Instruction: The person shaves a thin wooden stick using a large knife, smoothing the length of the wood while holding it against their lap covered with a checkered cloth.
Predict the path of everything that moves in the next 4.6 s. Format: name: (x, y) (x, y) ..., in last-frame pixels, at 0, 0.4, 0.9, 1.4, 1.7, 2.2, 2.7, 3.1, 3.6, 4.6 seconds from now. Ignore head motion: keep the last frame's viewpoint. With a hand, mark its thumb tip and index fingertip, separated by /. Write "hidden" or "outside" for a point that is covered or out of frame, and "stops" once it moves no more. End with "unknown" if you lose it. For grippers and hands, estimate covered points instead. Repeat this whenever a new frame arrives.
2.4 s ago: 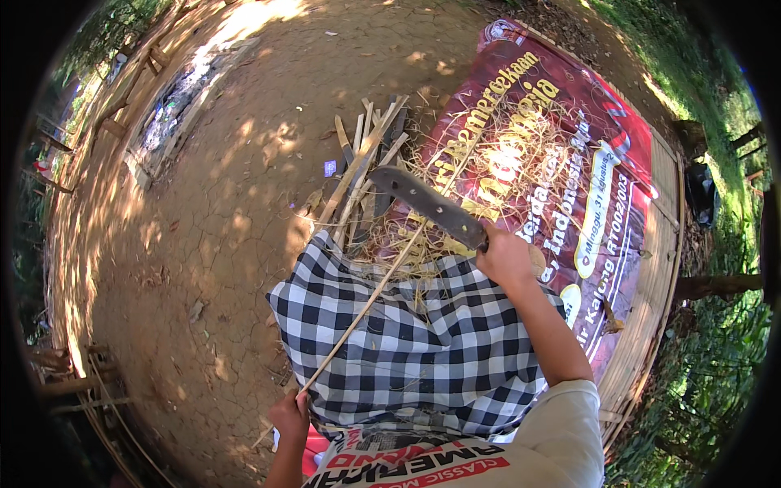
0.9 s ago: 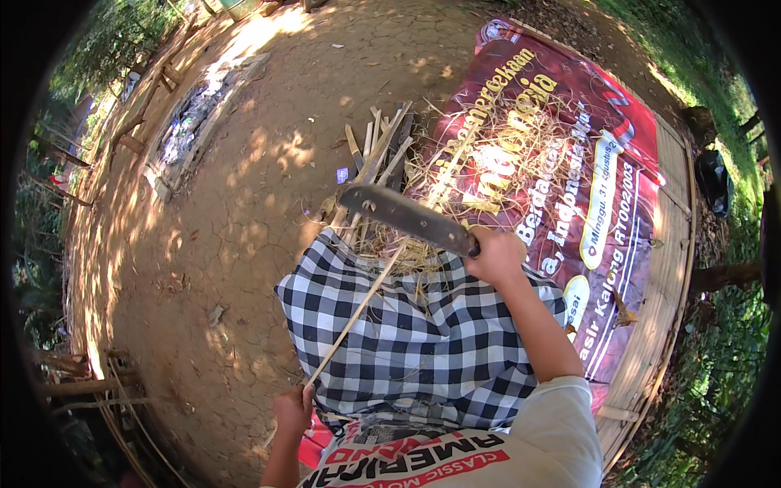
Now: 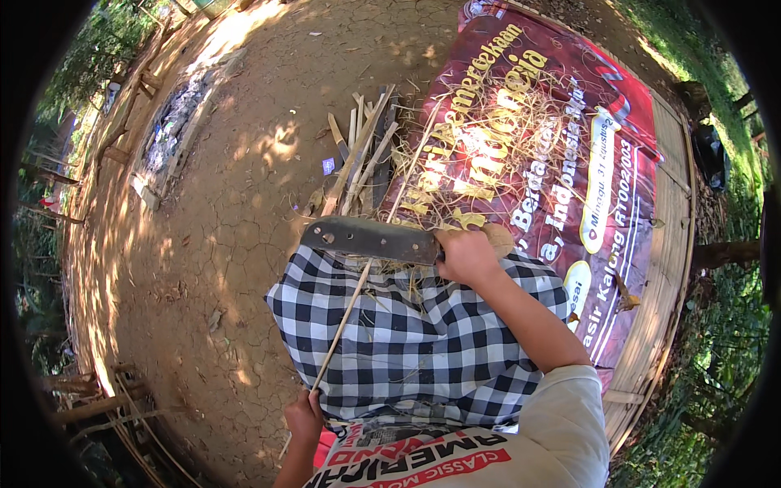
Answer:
large knife with wooden handle: (397, 243) (421, 204) (424, 214) (435, 206) (512, 166) (427, 207) (397, 260) (422, 216) (393, 247) (400, 245)
thin wooden stick: (362, 278) (365, 281) (358, 286) (359, 285) (361, 279) (367, 281) (367, 287) (366, 295) (363, 290) (369, 286)
left hand: (314, 392)/(313, 400) (307, 400)/(305, 409) (294, 412)/(292, 421) (290, 417)/(287, 425) (297, 418)/(296, 422) (316, 403)/(316, 414) (311, 407)/(310, 413) (316, 407)/(314, 412) stops
right hand: (441, 256)/(447, 245) (462, 235)/(468, 226) (468, 236)/(469, 226) (477, 218)/(480, 205) (513, 207)/(519, 206) (469, 239)/(471, 219) (444, 270)/(444, 254) (466, 235)/(467, 223) (445, 260)/(443, 246) (452, 250)/(451, 239)

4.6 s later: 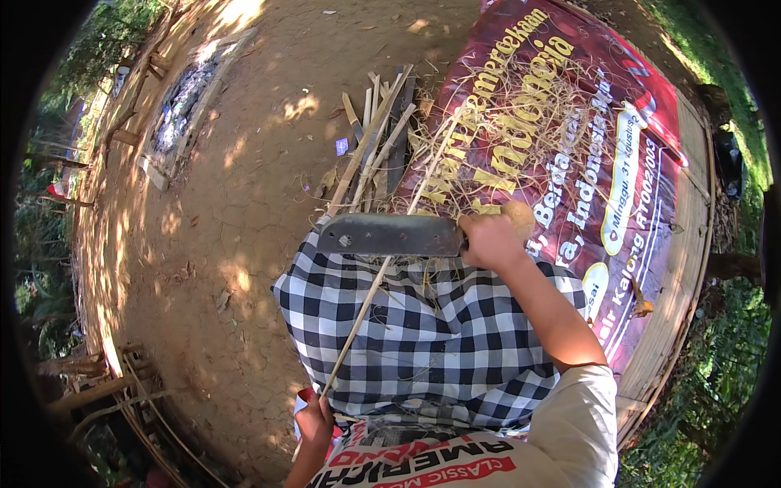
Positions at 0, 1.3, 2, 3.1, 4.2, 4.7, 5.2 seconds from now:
large knife with wooden handle: (415, 235) (464, 158) (457, 168) (494, 145) (448, 191) (468, 163) (546, 147)
thin wooden stick: (381, 274) (383, 275) (385, 262) (377, 276) (380, 259) (381, 246) (345, 237)
left hand: (324, 397)/(323, 399) (319, 390)/(316, 396) (318, 392)/(319, 398) (316, 388)/(313, 394) (316, 387)/(316, 392) (317, 382)/(315, 389) (317, 393)/(321, 400)
right hand: (469, 243)/(469, 231) (500, 194)/(505, 184) (502, 201)/(506, 189) (518, 183)/(522, 176) (494, 205)/(494, 194) (507, 200)/(511, 190) (551, 192)/(557, 194)

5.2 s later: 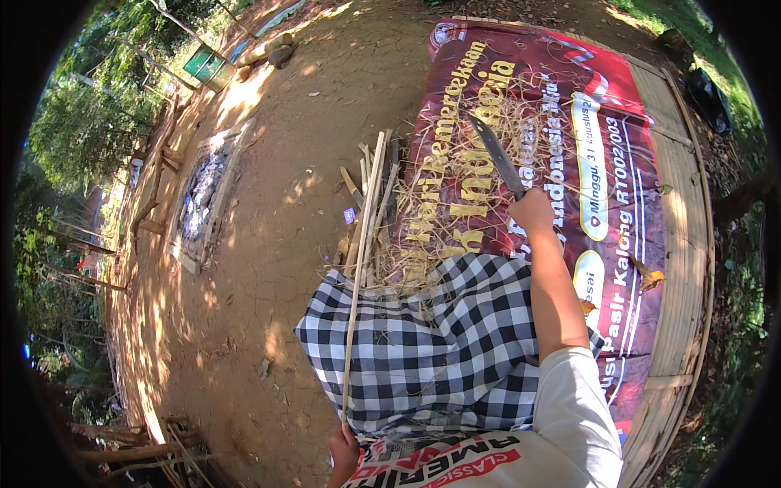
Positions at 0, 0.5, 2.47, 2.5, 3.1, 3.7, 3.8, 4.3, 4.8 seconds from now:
large knife with wooden handle: (504, 166) (459, 170) (463, 150) (459, 152) (446, 208) (429, 205) (435, 179) (406, 185) (376, 239)
thin wooden stick: (356, 287) (367, 294) (426, 289) (426, 288) (427, 283) (425, 280) (426, 276) (416, 269) (404, 269)
left hand: (346, 425)/(351, 433) (340, 418)/(350, 428) (349, 402)/(344, 420) (349, 402)/(344, 420) (346, 404)/(340, 422) (345, 404)/(342, 421) (346, 403)/(344, 421) (349, 402)/(346, 420) (353, 400)/(352, 417)
right hand: (519, 204)/(527, 204) (490, 203)/(497, 194) (476, 218)/(482, 202) (475, 216)/(481, 201) (474, 260)/(476, 243) (461, 260)/(457, 243) (460, 240)/(457, 227) (435, 244)/(427, 226) (414, 281)/(409, 274)

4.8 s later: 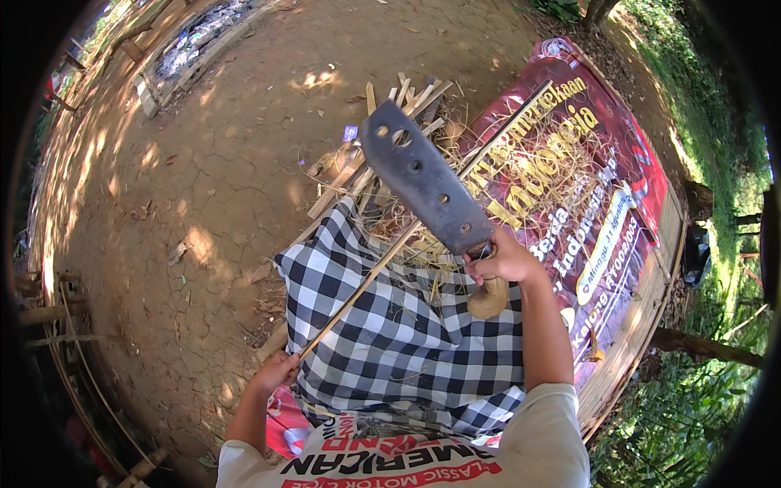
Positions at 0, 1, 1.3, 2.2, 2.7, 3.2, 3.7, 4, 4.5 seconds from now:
large knife with wooden handle: (444, 204) (511, 194) (551, 185) (431, 239) (420, 246) (514, 165) (414, 229) (452, 200) (565, 198)
thin wooden stick: (410, 232) (423, 236) (428, 245) (372, 256) (365, 257) (379, 242) (364, 247) stops
left hand: (297, 353)/(289, 371) (296, 361)/(289, 370) (294, 359)/(286, 367) (272, 373)/(269, 381) (278, 371)/(274, 382) (278, 370)/(280, 376) (273, 372)/(271, 378) (271, 375)/(268, 383) (267, 379)/(264, 382)
right hand: (466, 273)/(462, 261) (510, 268)/(520, 259) (540, 250)/(546, 247) (474, 267)/(482, 253) (473, 259)/(478, 250) (534, 218)/(540, 206) (465, 252)/(468, 241) (494, 232)/(495, 225) (549, 226)/(550, 231)

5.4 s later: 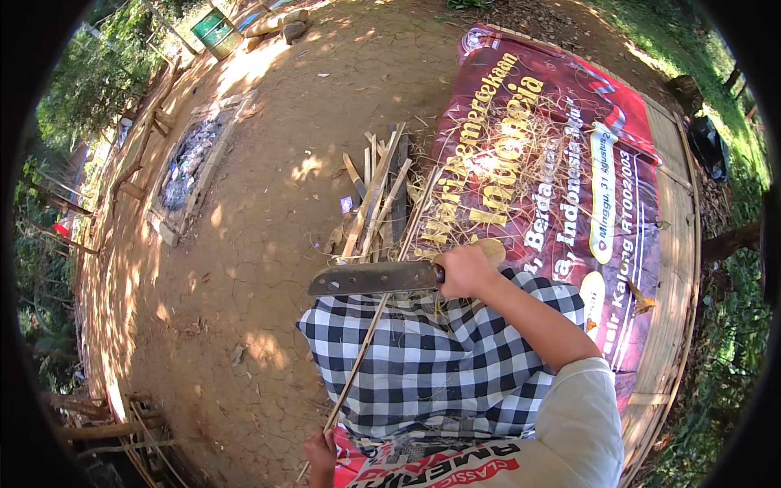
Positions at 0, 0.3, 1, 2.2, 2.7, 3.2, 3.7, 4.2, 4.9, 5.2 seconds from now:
large knife with wooden handle: (397, 277) (506, 174) (472, 205) (413, 280) (461, 215) (440, 221) (427, 245) (432, 253) (451, 227) (468, 207)
thin wooden stick: (377, 314) (390, 304) (383, 311) (396, 270) (402, 272) (386, 286) (385, 304) (386, 313) (388, 312) (381, 313)
left hand: (330, 431)/(327, 436) (331, 433)/(329, 435) (336, 406)/(333, 418) (343, 401)/(344, 415) (345, 399)/(345, 415) (332, 426)/(333, 438) (326, 432)/(327, 446) (320, 447)/(321, 460) (319, 454)/(321, 467) (319, 459)/(317, 471)
right hand: (448, 281)/(448, 273) (522, 207)/(531, 206) (499, 247)/(501, 233) (459, 279)/(457, 262) (496, 238)/(499, 228) (482, 241)/(487, 232) (471, 254)/(475, 243) (475, 259)/(477, 247) (487, 247)/(492, 237) (492, 235)/(498, 230)

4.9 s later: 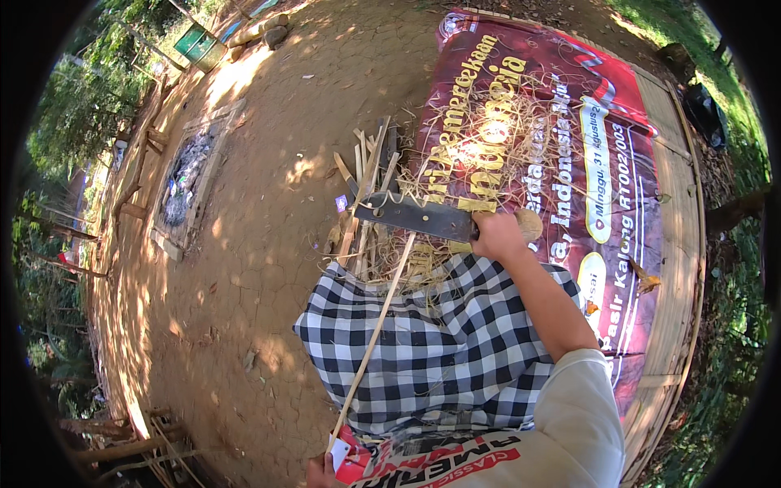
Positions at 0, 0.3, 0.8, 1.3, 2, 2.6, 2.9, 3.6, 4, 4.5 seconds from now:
large knife with wooden handle: (434, 220) (451, 197) (478, 186) (403, 293) (428, 223) (428, 213) (479, 162) (444, 178) (411, 251) (481, 191)
thin wooden stick: (384, 310) (378, 311) (397, 301) (385, 316) (391, 299) (396, 300) (403, 301) (391, 274) (398, 295) (366, 219)
left hand: (328, 453)/(331, 466) (328, 458)/(329, 470) (349, 425)/(352, 434) (348, 425)/(349, 433) (354, 422)/(352, 430) (347, 424)/(346, 432) (344, 424)/(343, 433) (344, 416)/(346, 430) (355, 400)/(353, 419) (359, 361)/(369, 380)
right hand: (474, 237)/(478, 226) (480, 224)/(485, 217) (480, 224)/(484, 218) (452, 288)/(447, 278) (469, 245)/(471, 234) (470, 237)/(472, 224) (497, 199)/(506, 194) (463, 227)/(466, 220) (460, 258)/(454, 242) (500, 260)/(505, 255)

